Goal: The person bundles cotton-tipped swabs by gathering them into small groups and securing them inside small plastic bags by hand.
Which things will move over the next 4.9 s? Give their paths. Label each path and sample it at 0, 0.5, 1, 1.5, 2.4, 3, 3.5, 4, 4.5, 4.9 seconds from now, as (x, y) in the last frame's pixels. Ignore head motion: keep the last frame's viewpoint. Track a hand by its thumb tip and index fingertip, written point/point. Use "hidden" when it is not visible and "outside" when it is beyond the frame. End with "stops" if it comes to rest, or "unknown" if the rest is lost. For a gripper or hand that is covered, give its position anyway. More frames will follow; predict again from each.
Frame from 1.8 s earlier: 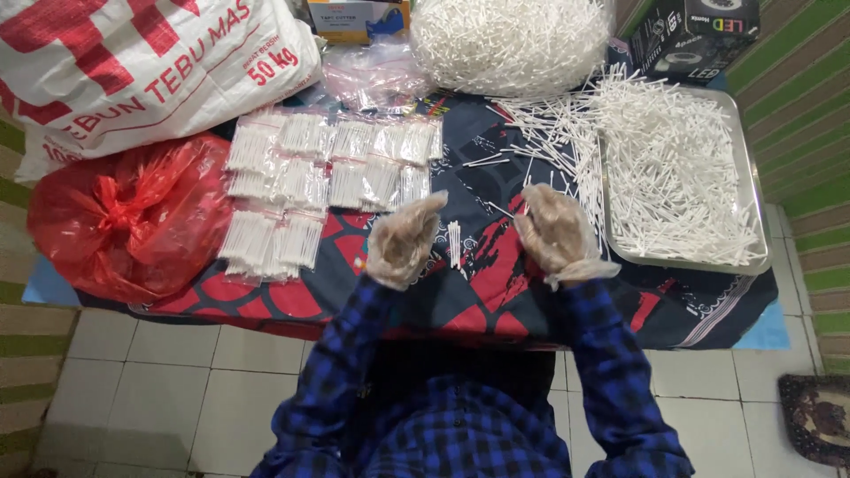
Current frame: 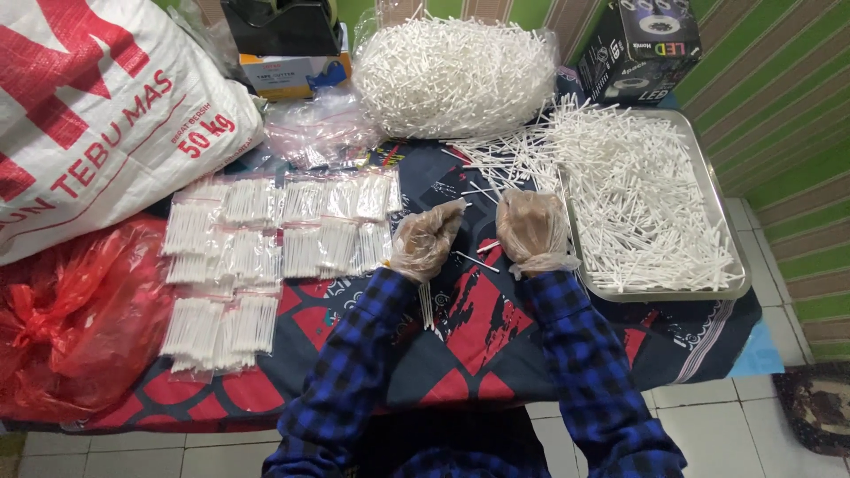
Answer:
small bunch of white cotton swabs: hidden (447, 217) (451, 217) (465, 230) (444, 212) (437, 211) (434, 215) (428, 212) (450, 214) (445, 218)
left hand: (455, 220)/(461, 206) (457, 209)/(459, 208) (464, 219)/(466, 213) (471, 237)/(476, 232) (455, 210)/(451, 195) (445, 206)/(443, 202) (442, 205)/(440, 199) (434, 201)/(431, 196) (451, 213)/(455, 204) (451, 216)/(457, 207)
right hand: (520, 204)/(528, 216) (453, 227)/(452, 224) (469, 219)/(473, 212) (483, 212)/(483, 207) (456, 229)/(455, 224) (505, 201)/(506, 202) (463, 213)/(461, 206) (469, 207)/(466, 200) (459, 216)/(458, 208) (452, 216)/(445, 211)

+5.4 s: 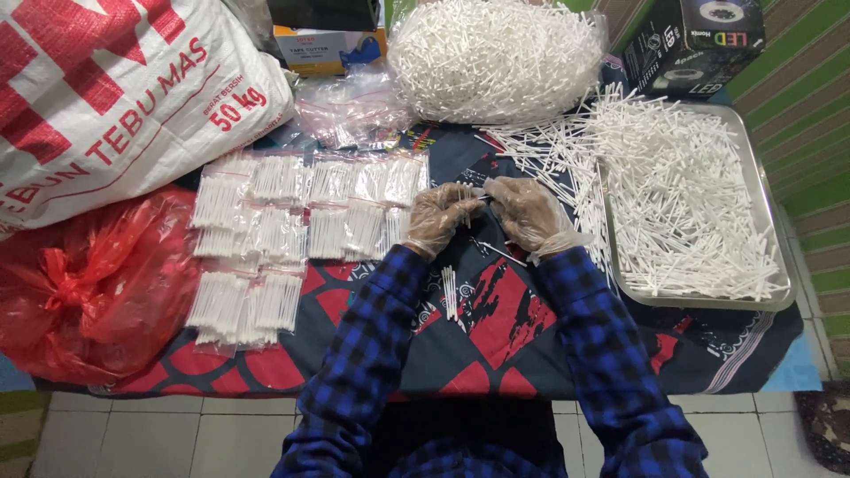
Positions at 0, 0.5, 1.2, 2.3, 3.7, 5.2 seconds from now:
small bunch of white cotton swabs: (470, 202) (449, 193) (456, 186) (479, 201) (461, 274) hidden
left hand: (481, 199)/(480, 192) (467, 183)/(460, 177) (466, 178)/(464, 177) (478, 207)/(483, 197) (450, 252)/(472, 243) (447, 286)/(451, 261)
right hand: (492, 202)/(486, 187) (507, 202)/(510, 201) (504, 191)/(501, 188) (493, 193)/(488, 167) (467, 296)/(465, 284) (452, 334)/(457, 289)

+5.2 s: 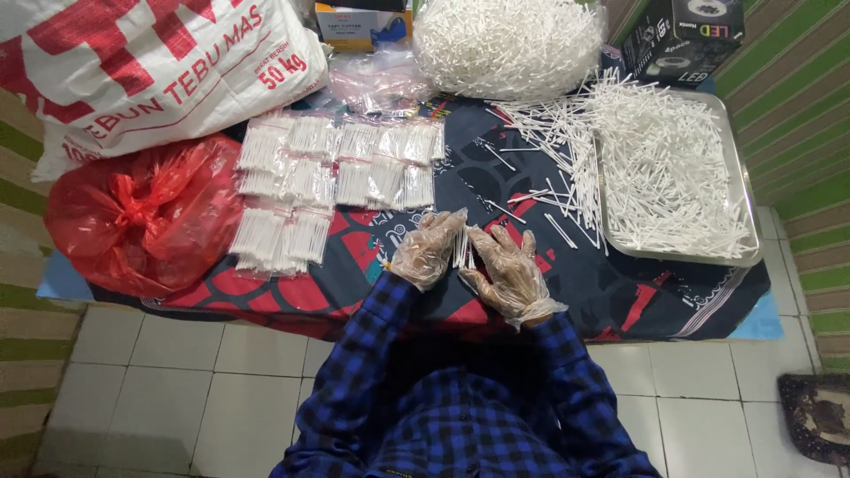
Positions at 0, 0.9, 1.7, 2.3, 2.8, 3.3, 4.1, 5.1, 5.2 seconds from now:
small bunch of white cotton swabs: hidden hidden hidden hidden hidden hidden (476, 130) (491, 138) (493, 144)
left hand: (460, 234)/(465, 212) (457, 234)/(467, 216) (458, 245)/(463, 217) (470, 197)/(478, 183) (488, 164)/(501, 152) (496, 135)/(497, 128) (487, 124)/(484, 124) (497, 142)/(499, 134) (498, 148)/(503, 138)
right hand: (463, 271)/(470, 230) (465, 270)/(473, 235) (469, 267)/(474, 240) (519, 179)/(527, 167) (558, 127)/(551, 130) (547, 124)/(555, 126) (487, 138)/(484, 127) (508, 130)/(508, 123) (503, 134)/(504, 122)

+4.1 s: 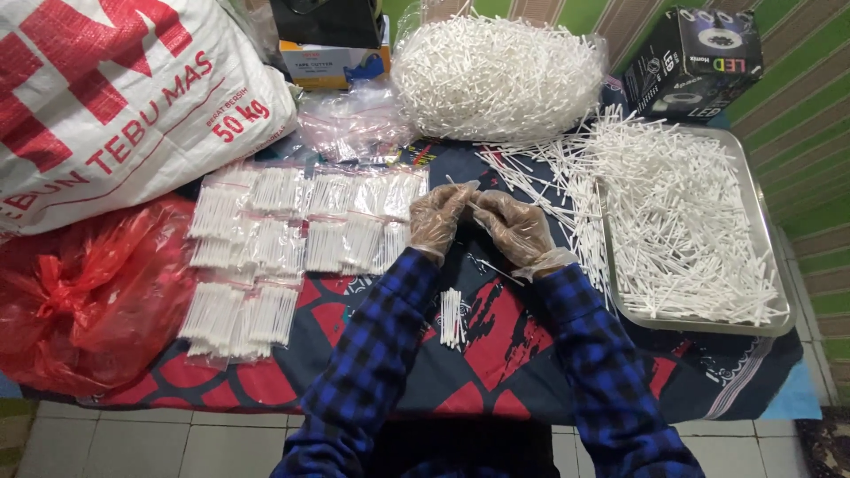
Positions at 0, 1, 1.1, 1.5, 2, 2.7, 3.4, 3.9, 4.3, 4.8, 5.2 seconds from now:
small bunch of white cotton swabs: (461, 194) (478, 204) (481, 210) (472, 209) (471, 209) (486, 215) (469, 201) (476, 209) (467, 205) (482, 213) (476, 211)
left hand: (473, 187)/(470, 184) (485, 208)/(487, 199) (487, 214)/(491, 204) (482, 201)/(478, 192) (481, 204)/(476, 188) (500, 227)/(504, 216) (478, 200)/(472, 191) (491, 210)/(487, 198) (482, 201)/(478, 192) (494, 221)/(498, 211) (490, 210)/(487, 200)
right hand: (474, 205)/(470, 193) (496, 204)/(496, 194) (491, 208)/(492, 195) (506, 200)/(505, 197) (475, 218)/(479, 215) (492, 211)/(494, 202) (499, 207)/(500, 204) (496, 206)/(495, 197) (499, 206)/(497, 183) (498, 204)/(501, 197) (512, 221)/(520, 223)

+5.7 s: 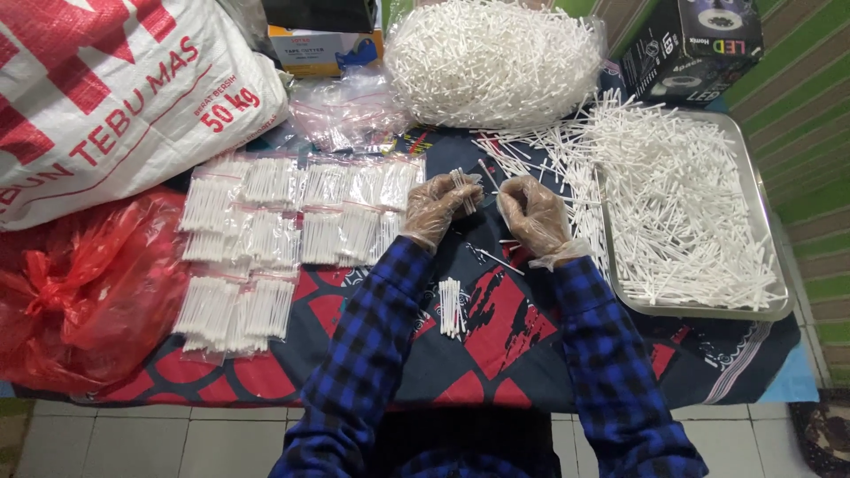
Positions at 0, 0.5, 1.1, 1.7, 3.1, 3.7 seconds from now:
small bundle of white cotton swabs: (450, 307) (450, 307) (450, 307) (450, 307) (447, 315) (443, 329)
small bunch of white cotton swabs: (464, 190) (475, 197) (477, 200) (487, 221) hidden hidden
left hand: (476, 187)/(472, 179) (484, 196)/(486, 187) (491, 204)/(491, 167) (477, 226)/(477, 186) (437, 316)/(440, 287) (432, 325)/(424, 314)
right hand: (503, 197)/(503, 190) (487, 199)/(484, 188) (484, 201)/(485, 189) (495, 214)/(493, 206) (448, 337)/(455, 287) (456, 337)/(469, 285)

